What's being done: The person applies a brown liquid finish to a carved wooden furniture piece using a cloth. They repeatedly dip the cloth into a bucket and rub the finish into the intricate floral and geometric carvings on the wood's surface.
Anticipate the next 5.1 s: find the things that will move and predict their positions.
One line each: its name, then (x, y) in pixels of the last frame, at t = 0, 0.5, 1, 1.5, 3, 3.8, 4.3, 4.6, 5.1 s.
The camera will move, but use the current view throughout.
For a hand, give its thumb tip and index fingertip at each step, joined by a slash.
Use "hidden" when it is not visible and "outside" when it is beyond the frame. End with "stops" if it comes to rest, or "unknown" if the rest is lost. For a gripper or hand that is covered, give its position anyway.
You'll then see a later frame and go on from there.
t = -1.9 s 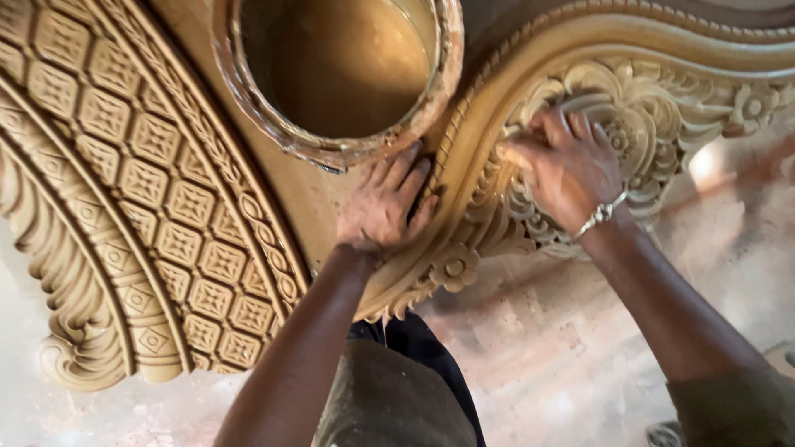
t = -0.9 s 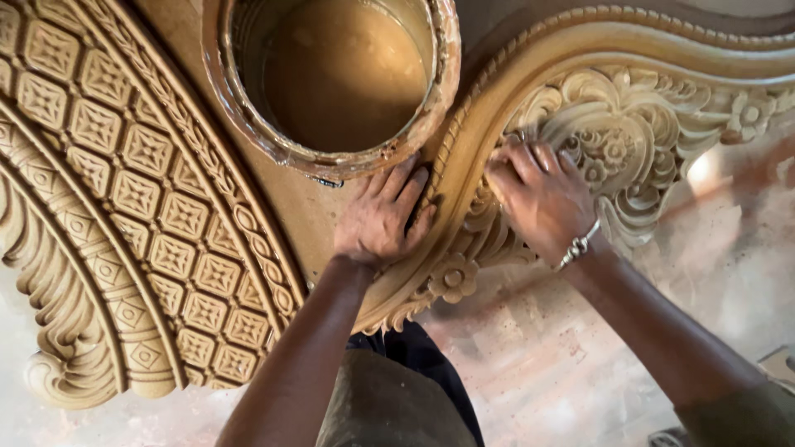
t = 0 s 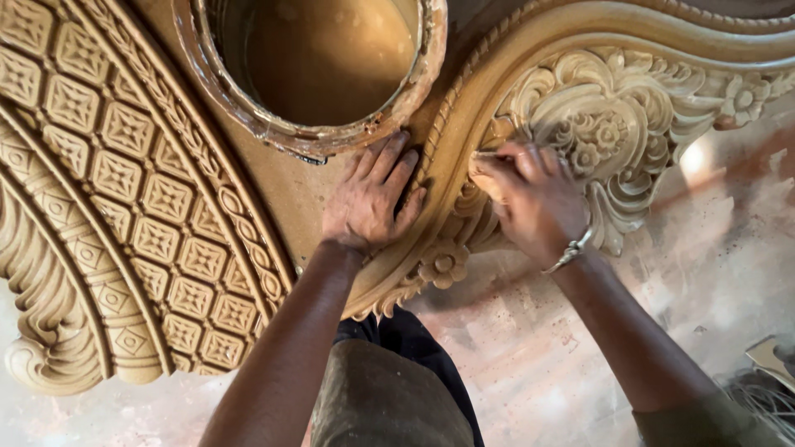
orange-stained cloth: (486, 178) (494, 173) (516, 138) (484, 167) (539, 153) (488, 185) (505, 187) (490, 186) (504, 191)
right hand: (498, 200)/(483, 163) (514, 196)/(494, 169) (520, 152)/(551, 109) (483, 186)/(491, 162) (523, 162)/(529, 122) (492, 205)/(482, 166) (505, 211)/(491, 169) (498, 214)/(487, 160) (502, 211)/(487, 169)

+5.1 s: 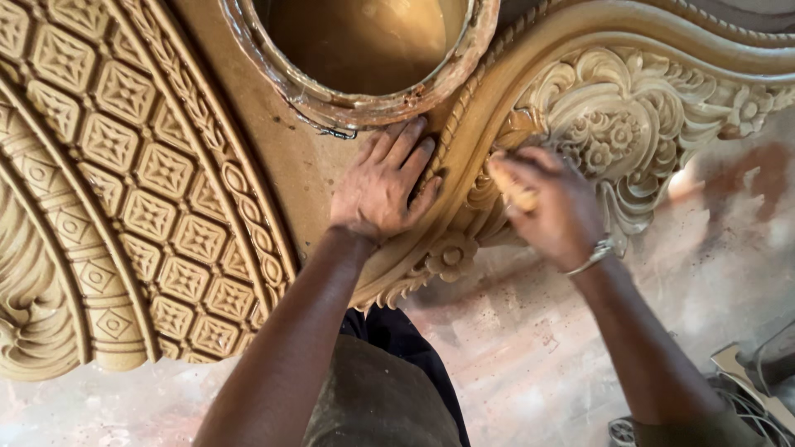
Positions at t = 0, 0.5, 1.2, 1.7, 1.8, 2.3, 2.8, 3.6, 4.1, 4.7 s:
orange-stained cloth: (513, 186) (497, 195) (486, 213) (481, 222) (498, 210) (506, 199) (529, 176) (575, 162) (640, 194) (528, 185)
right hand: (509, 206)/(497, 163) (493, 215)/(491, 168) (494, 223)/(482, 180) (494, 238)/(476, 190) (498, 223)/(487, 189) (509, 222)/(498, 183) (536, 192)/(521, 151) (609, 186)/(609, 161) (698, 184)/(666, 157) (541, 207)/(525, 171)

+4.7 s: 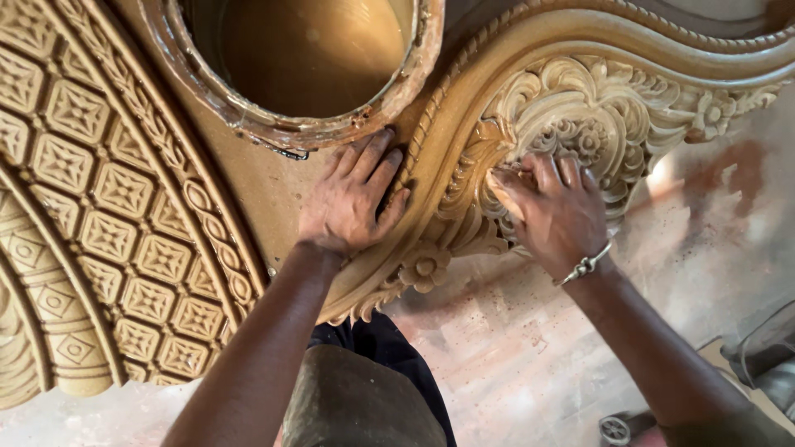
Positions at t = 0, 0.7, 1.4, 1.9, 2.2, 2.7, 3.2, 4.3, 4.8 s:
orange-stained cloth: (504, 192) (505, 166) (515, 215) (500, 192) (503, 199) (520, 212) (550, 207) (514, 191) (529, 216)
right hand: (518, 213)/(501, 178) (524, 189)/(504, 153) (512, 243)/(507, 197) (487, 205)/(494, 174) (489, 207)/(505, 185) (508, 210)/(522, 189) (532, 203)/(547, 181) (512, 201)/(508, 170) (531, 232)/(529, 196)

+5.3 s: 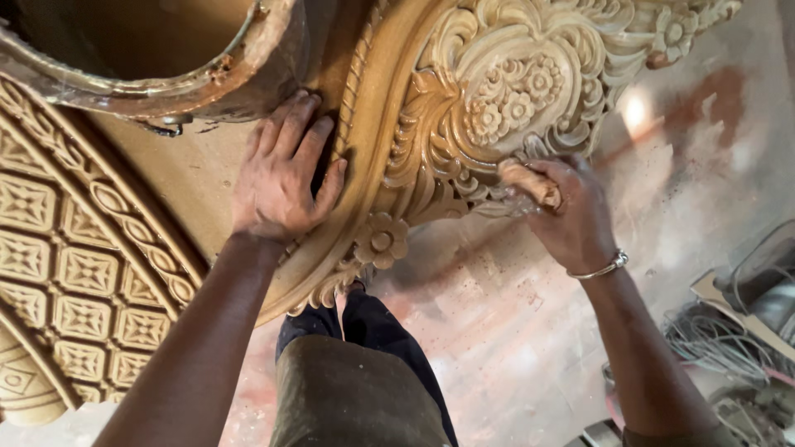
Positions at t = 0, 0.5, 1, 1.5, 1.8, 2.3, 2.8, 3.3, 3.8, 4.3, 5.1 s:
orange-stained cloth: (530, 184) (499, 184) (507, 178) (504, 201) (498, 202) (491, 190) (501, 183) (482, 194) (502, 201) (478, 185) (509, 176)
left hand: (337, 162)/(323, 119) (340, 162)/(327, 118) (337, 160)/(323, 120) (338, 147)/(324, 117) (407, 193)/(395, 139) (420, 202)/(406, 150) stops
right hand: (509, 197)/(516, 174) (484, 185)/(496, 165) (484, 175)/(500, 155) (509, 218)/(500, 183) (498, 212)/(488, 178) (483, 196)/(491, 170) (487, 189)/(490, 159) (468, 197)/(474, 177) (491, 209)/(495, 186) (465, 185)/(475, 167) (484, 175)/(493, 156)

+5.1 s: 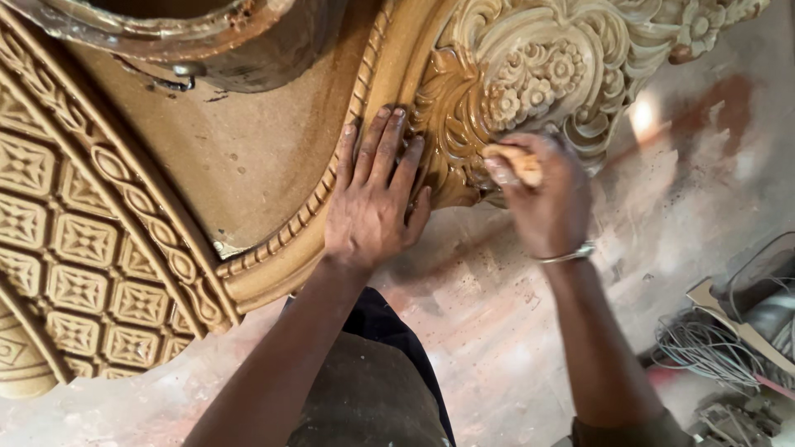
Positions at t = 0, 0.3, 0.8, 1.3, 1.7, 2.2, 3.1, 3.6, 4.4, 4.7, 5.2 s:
orange-stained cloth: (517, 163) (508, 205) (498, 212) (486, 208) (501, 205) (500, 189) (472, 182) (458, 171) (502, 183) (473, 187) (559, 171)
right hand: (491, 161)/(500, 141) (502, 214)/(499, 186) (492, 216)/(490, 190) (487, 214)/(487, 193) (486, 200)/(496, 183) (503, 201)/(497, 175) (482, 192)/(478, 155) (450, 177)/(477, 162) (496, 189)/(502, 165) (472, 212)/(491, 188) (544, 181)/(571, 146)

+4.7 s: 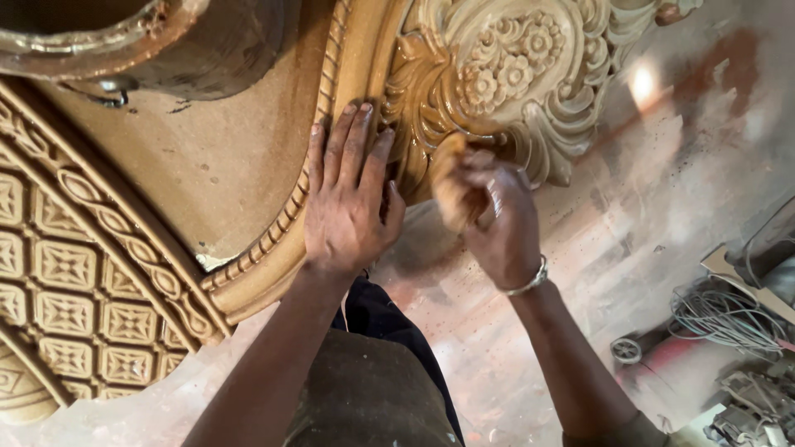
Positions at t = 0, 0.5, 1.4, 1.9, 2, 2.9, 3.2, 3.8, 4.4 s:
orange-stained cloth: (453, 180) (537, 157) (504, 156) (472, 153) (501, 143) outside outside outside (562, 125)
left hand: (387, 184)/(383, 127) (388, 187)/(383, 129) (383, 185)/(379, 125) (394, 180)/(388, 120) (395, 180)/(388, 124) (403, 184)/(392, 124) (408, 187)/(400, 127) (406, 189)/(400, 126) (392, 176)/(374, 120)
right hand: (455, 206)/(472, 180) (522, 169)/(548, 129) (500, 172)/(515, 141) (483, 185)/(482, 152) (510, 154)/(519, 123) (557, 44)/outside outside outside (568, 147)/(535, 101)

